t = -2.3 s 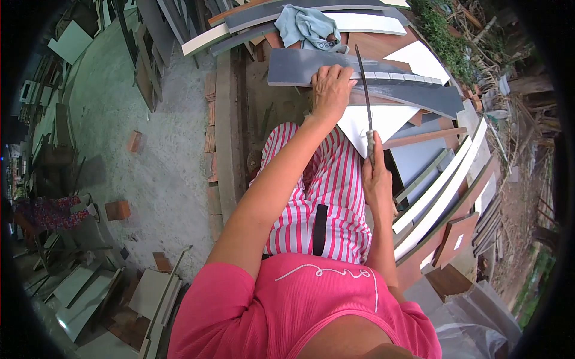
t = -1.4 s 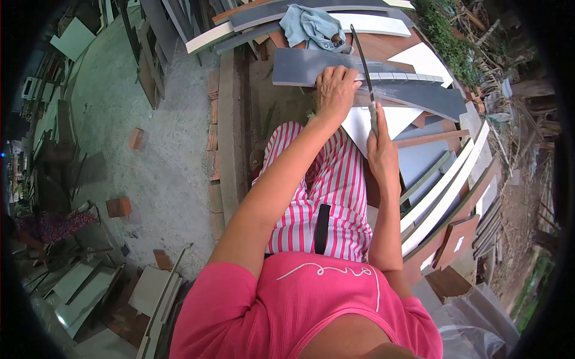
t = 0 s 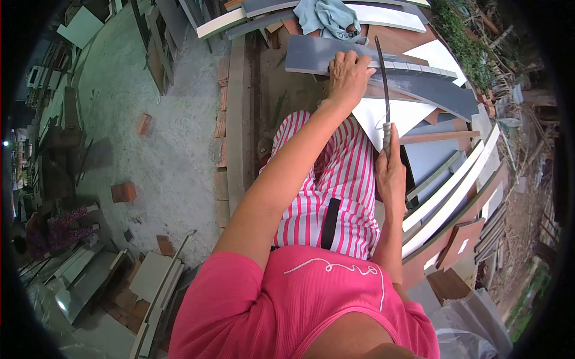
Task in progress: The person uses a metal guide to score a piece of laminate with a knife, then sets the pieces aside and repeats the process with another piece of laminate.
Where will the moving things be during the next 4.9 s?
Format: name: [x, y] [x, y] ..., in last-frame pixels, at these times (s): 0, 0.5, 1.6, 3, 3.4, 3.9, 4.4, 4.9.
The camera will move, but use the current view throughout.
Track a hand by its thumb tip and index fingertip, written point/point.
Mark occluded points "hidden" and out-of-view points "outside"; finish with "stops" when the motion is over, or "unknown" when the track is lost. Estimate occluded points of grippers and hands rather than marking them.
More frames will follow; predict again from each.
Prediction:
long knife blade with wrapped handle: [386, 97] [383, 78] [381, 72] [385, 83] [382, 70] [378, 53] [385, 84] [385, 89]
right hand: [383, 154]/[395, 126] [382, 135]/[392, 106] [384, 125]/[393, 97] [389, 139]/[399, 109] [384, 126]/[394, 97] [383, 110]/[390, 81] [387, 141]/[397, 112] [387, 146]/[395, 119]

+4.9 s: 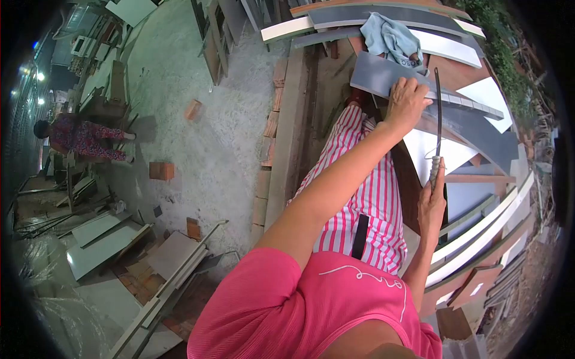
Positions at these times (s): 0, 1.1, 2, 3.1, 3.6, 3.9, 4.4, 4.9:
long knife blade with wrapped handle: [439, 127] [438, 99] [438, 147] [436, 91] [439, 122] [437, 94] [438, 104] [434, 140]
right hand: [432, 183]/[443, 159] [434, 154]/[445, 128] [426, 198]/[441, 175] [435, 146]/[443, 121] [433, 176]/[446, 148] [433, 149]/[444, 122] [433, 159]/[445, 132] [423, 194]/[437, 169]

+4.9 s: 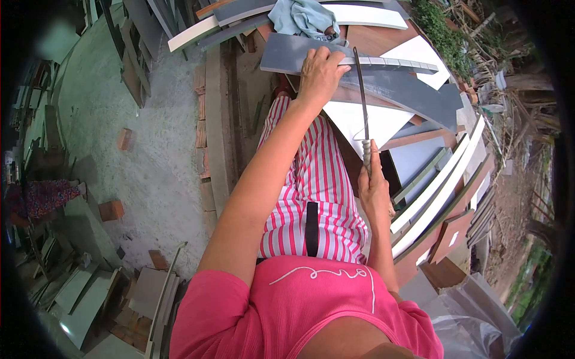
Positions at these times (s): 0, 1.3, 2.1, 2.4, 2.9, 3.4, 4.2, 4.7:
long knife blade with wrapped handle: [364, 109] [423, 48] [364, 91] [364, 92] [360, 84] [365, 102] [363, 93] [399, 78]
left hand: [347, 70]/[343, 56] [356, 81]/[351, 64] [349, 80]/[344, 66] stops
right hand: [366, 168]/[374, 138] [406, 113]/[415, 90] [369, 154]/[376, 118] [368, 159]/[376, 123] [370, 149]/[375, 111] [371, 166]/[377, 130] [371, 153]/[377, 119] [381, 144]/[396, 111]

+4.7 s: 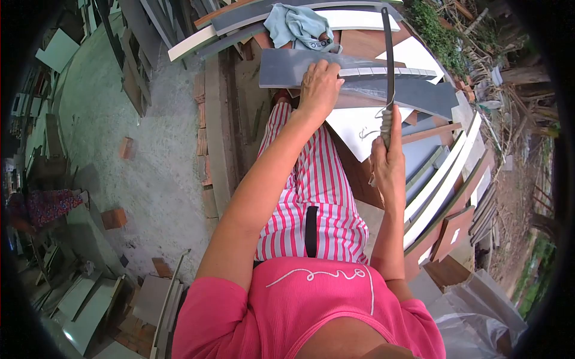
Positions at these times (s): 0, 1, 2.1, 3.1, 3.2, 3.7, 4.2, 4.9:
long knife blade with wrapped handle: [391, 79] [361, 110] [360, 109] [350, 85] [351, 86] [350, 84] [348, 78] [342, 63]
right hand: [376, 144]/[390, 111] [371, 170]/[376, 137] [371, 167]/[374, 134] [363, 144]/[365, 110] [365, 143]/[366, 108] [367, 139]/[366, 105] [364, 133]/[363, 98] [359, 117]/[355, 84]

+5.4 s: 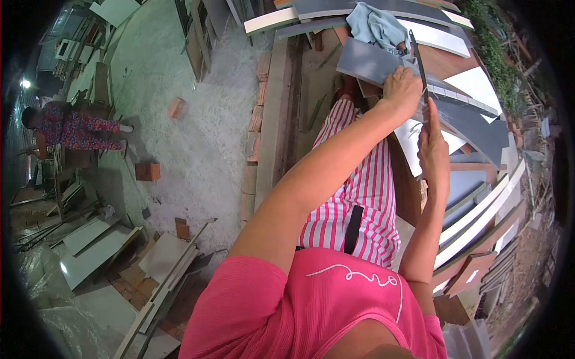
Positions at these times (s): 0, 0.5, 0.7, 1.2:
long knife blade with wrapped handle: [422, 75] [427, 98] [424, 79] [429, 105]
right hand: [425, 128]/[431, 101] [426, 159]/[434, 126] [427, 134]/[433, 103] [427, 161]/[437, 130]

